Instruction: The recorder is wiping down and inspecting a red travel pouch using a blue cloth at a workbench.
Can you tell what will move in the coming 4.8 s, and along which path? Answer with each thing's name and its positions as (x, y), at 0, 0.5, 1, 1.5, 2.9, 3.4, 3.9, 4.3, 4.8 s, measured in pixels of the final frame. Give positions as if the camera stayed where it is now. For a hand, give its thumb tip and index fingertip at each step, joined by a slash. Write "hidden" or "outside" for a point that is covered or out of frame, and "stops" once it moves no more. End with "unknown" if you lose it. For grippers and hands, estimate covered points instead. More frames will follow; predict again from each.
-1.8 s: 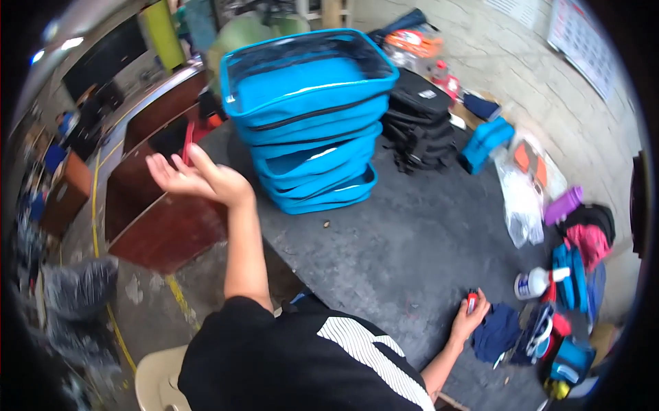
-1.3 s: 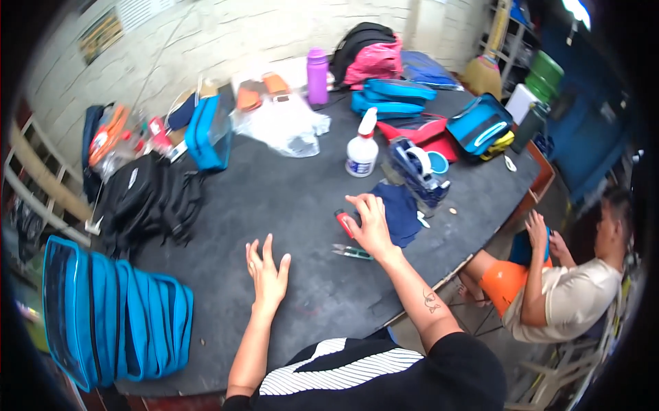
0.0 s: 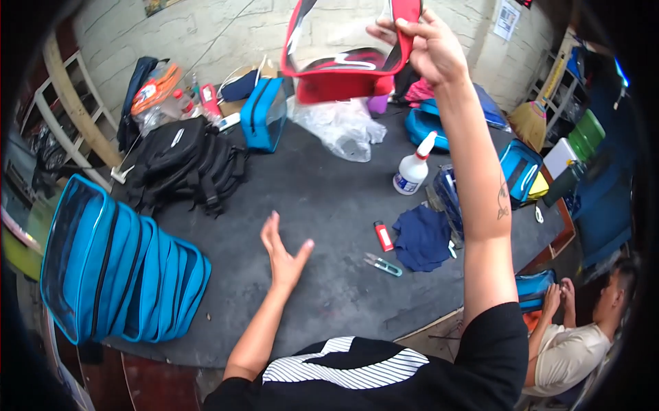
red pouch with clear window: (348, 51) (293, 195) (313, 191) (308, 201) (294, 216) (323, 245) (312, 240) (310, 238) (311, 234)
teal thread snips: (384, 265) (384, 265) (384, 265) (384, 265) (384, 265) (397, 268) (408, 271) (395, 255) (313, 239)
left hand: (309, 246)/(273, 217) (266, 198)/(266, 186) (251, 187)/(263, 186) (260, 176)/(276, 177) (284, 235)/(280, 223) (294, 281)/(312, 268) (289, 240)/(294, 222) (298, 238)/(308, 229) (305, 235)/(304, 233)
right hand: (399, 21)/(396, 4) (343, 153)/(318, 162) (365, 145)/(346, 144) (361, 174)/(342, 166) (360, 264)/(360, 256) (401, 277)/(405, 266) (409, 273)/(413, 268) (402, 249)/(403, 247) (320, 243)/(324, 238)

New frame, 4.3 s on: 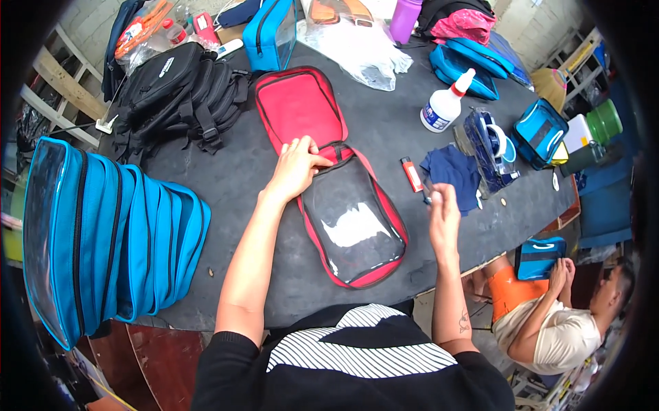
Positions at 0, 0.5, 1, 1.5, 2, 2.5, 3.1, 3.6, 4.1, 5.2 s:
teal thread snips: (428, 198) (330, 172) (326, 173) (351, 153) (426, 153) (429, 159) (429, 159) (424, 154) (393, 138) (322, 182)
left hand: (315, 172)/(328, 162) (323, 169)/(322, 166) (317, 168)/(322, 164) (292, 148)/(293, 149) (233, 245)/(237, 251) (235, 280)/(221, 281) (320, 173)/(319, 170) (320, 174)/(320, 167) (318, 176)/(318, 176) (306, 171)/(307, 173)
right hand: (434, 193)/(434, 190) (342, 178)/(347, 173) (339, 180)/(343, 176) (363, 160)/(366, 149) (435, 160)/(445, 148) (340, 188)/(332, 172) (341, 193)/(331, 177) (418, 149)/(421, 145) (407, 145)/(403, 138) (329, 189)/(336, 184)

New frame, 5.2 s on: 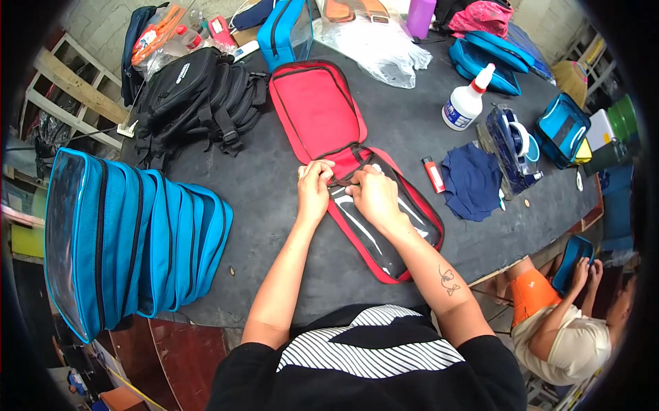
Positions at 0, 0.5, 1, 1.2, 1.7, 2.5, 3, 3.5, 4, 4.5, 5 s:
red pouch with clear window: (348, 169) (348, 168) (350, 173) (350, 173) (350, 169) (356, 163) (358, 164) (386, 168) (390, 169) (396, 163) (395, 164)
red lighter: (433, 176) (433, 176) (433, 176) (433, 176) (411, 160) (363, 171) (377, 173) (408, 168) (411, 163) (417, 154) (418, 157)
teal thread snips: (342, 183) (341, 184) (447, 154) (457, 170) (466, 176) stops
left hand: (327, 172)/(327, 174) (327, 173)/(329, 176) (261, 250)/(263, 248) (214, 316)/(204, 314) (329, 188)/(323, 168) (345, 174)/(341, 145) (351, 173)/(335, 144) (370, 174)/(367, 139) (377, 171)/(373, 132) (383, 160)/(380, 126) (383, 162)/(377, 126)
right hand: (350, 190)/(356, 185) (347, 191)/(352, 186) (440, 159)/(450, 152) (456, 170)/(469, 163) (416, 159)/(416, 155) (360, 174)/(370, 163) (365, 176)/(380, 167) (398, 167)/(415, 163) (402, 162)/(418, 158) (410, 153)/(425, 148) (407, 155)/(425, 151)

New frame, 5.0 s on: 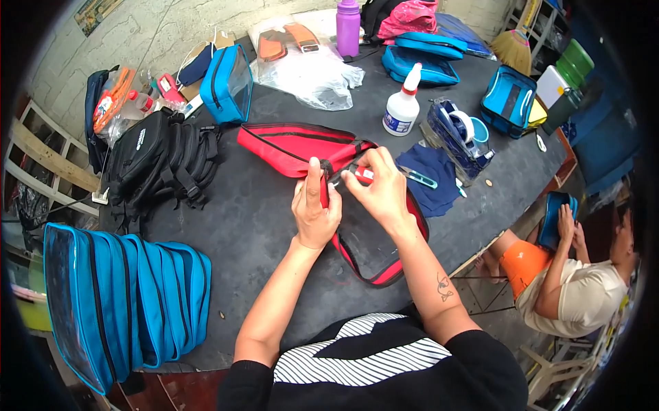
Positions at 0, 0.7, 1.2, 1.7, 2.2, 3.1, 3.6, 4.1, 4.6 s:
red lighter: (361, 174) (360, 182) (352, 196) (344, 206) stops
left hand: (330, 187)/(312, 158) (330, 199)/(323, 159) (315, 189)/(312, 168) (319, 186)/(307, 169) (323, 188)/(304, 172) (291, 172)/(284, 159) (315, 197)/(316, 193) (319, 198)/(317, 190) (312, 183)/(311, 182)
right hand: (351, 175)/(367, 166) (345, 180)/(358, 174) (348, 196)/(352, 196) (336, 208)/(345, 196) (336, 215)/(341, 185) (336, 216)/(339, 184) (335, 216)/(339, 182) (336, 217)/(339, 184) (336, 216)/(341, 188)

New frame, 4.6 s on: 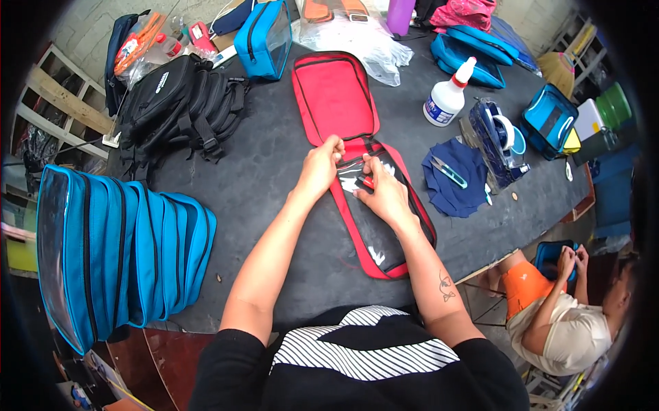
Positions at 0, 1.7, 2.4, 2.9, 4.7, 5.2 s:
red pouch with clear window: (356, 160) (356, 160) (352, 161) (351, 162) (360, 145) (360, 145)
red lighter: (366, 183) (442, 147) stops
teal thread snips: (450, 173) (355, 166) (350, 165) (346, 166) hidden (450, 181)
right hand: (357, 194)/(369, 167) (364, 171)/(365, 162) (357, 171)/(360, 161) (352, 172)/(353, 163) (438, 142)/(448, 130) (446, 99)/(467, 89)

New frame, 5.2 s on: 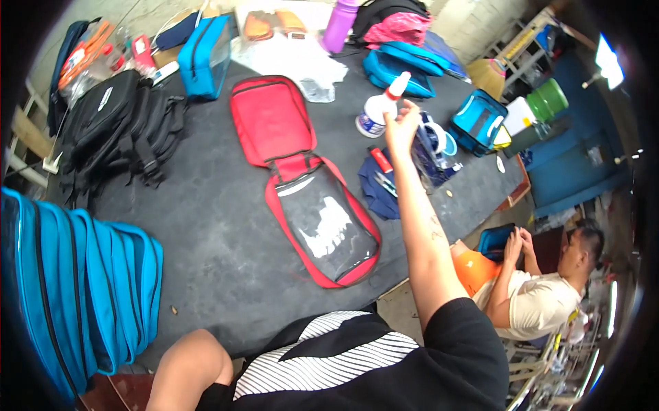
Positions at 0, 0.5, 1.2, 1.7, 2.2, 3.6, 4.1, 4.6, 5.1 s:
white spray bottle: (377, 112) (394, 109) (399, 241) (382, 113) stops
navy blue cloth: (380, 187) (380, 187) (380, 187) (380, 187) (417, 156) (306, 184) (305, 193) (310, 189) (327, 224)
right hand: (385, 113)/(407, 102) (399, 91)/(411, 91) (385, 220)/(383, 185) (391, 104)/(411, 90) (425, 144)/(425, 147) (293, 196)/(280, 173) (286, 201)/(284, 175) (291, 200)/(289, 172) (322, 246)/(297, 221)

